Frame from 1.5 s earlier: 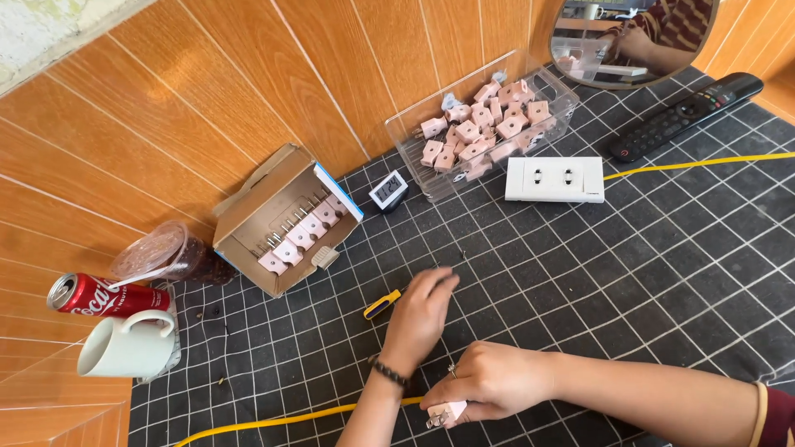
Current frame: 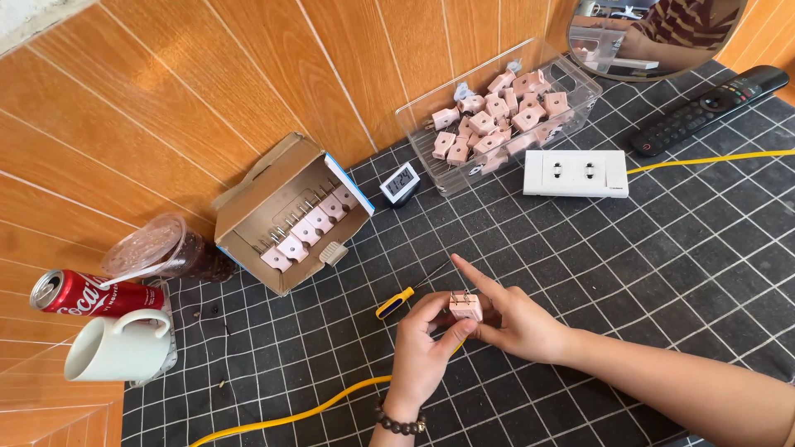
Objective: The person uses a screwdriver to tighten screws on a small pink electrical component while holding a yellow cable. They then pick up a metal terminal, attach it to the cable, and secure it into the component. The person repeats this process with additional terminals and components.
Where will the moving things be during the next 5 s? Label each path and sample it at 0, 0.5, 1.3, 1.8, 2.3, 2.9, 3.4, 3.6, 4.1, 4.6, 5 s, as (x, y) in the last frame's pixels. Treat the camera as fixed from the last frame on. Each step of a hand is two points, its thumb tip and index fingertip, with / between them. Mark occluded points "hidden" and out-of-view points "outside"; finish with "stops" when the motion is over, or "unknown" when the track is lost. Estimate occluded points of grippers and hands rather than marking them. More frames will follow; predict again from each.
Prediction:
pink electrical plug: (465, 307) (466, 311) (458, 303) (463, 306) (466, 285) (463, 305) (456, 301) (436, 295) (455, 301) (457, 299) (453, 293)
left hand: (474, 320)/(470, 297) (473, 321)/(470, 306) (464, 314)/(462, 296) (448, 302)/(464, 298) (474, 316)/(482, 333) (450, 314)/(445, 284) (449, 301)/(456, 287) (424, 292)/(438, 279) (445, 296)/(454, 282) stops
right hand: (466, 328)/(455, 255) (463, 335)/(446, 268) (470, 308)/(459, 293) (469, 296)/(459, 290) (475, 275)/(467, 277) (471, 301)/(462, 292) (465, 306)/(457, 289) (477, 281)/(468, 272) (469, 291)/(466, 290) (466, 285)/(456, 291) (459, 318)/(450, 297)

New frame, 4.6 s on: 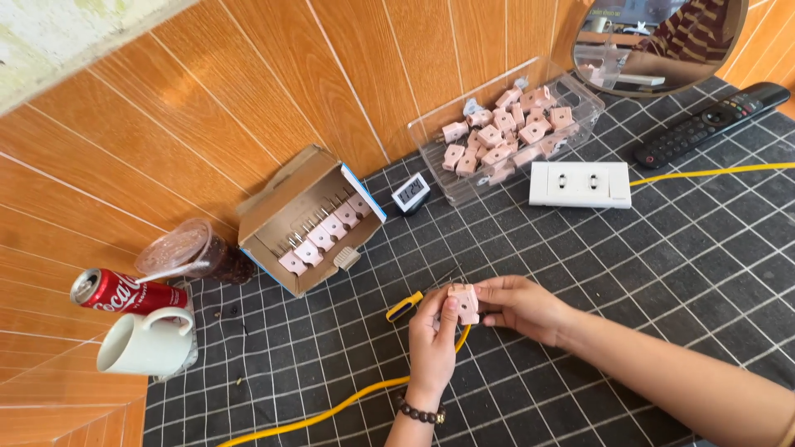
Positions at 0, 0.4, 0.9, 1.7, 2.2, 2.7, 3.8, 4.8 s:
pink electrical plug: (465, 303) (461, 297) (481, 269) (486, 250) (485, 252) (484, 253) (488, 243) (487, 250)
yellow cable: (354, 397) (357, 391) (409, 361) (367, 372) (365, 370) (362, 365) stops
yellow-handled screwdriver: (409, 303) (409, 303) (410, 300) (436, 304) (437, 305) (435, 301) (429, 299) (439, 295)
left hand: (452, 299)/(465, 287) (450, 299)/(461, 285) (414, 316)/(407, 284) (447, 316)/(436, 305) (440, 313)/(433, 310) (440, 315)/(457, 305) (435, 310)/(429, 291) (438, 308)/(436, 294)
right hand: (474, 290)/(464, 296) (466, 322)/(458, 301) (483, 292)/(486, 279) (488, 270)/(487, 262) (485, 271)/(490, 261) (487, 270)/(492, 258) (489, 260)/(484, 250) (488, 267)/(493, 254)

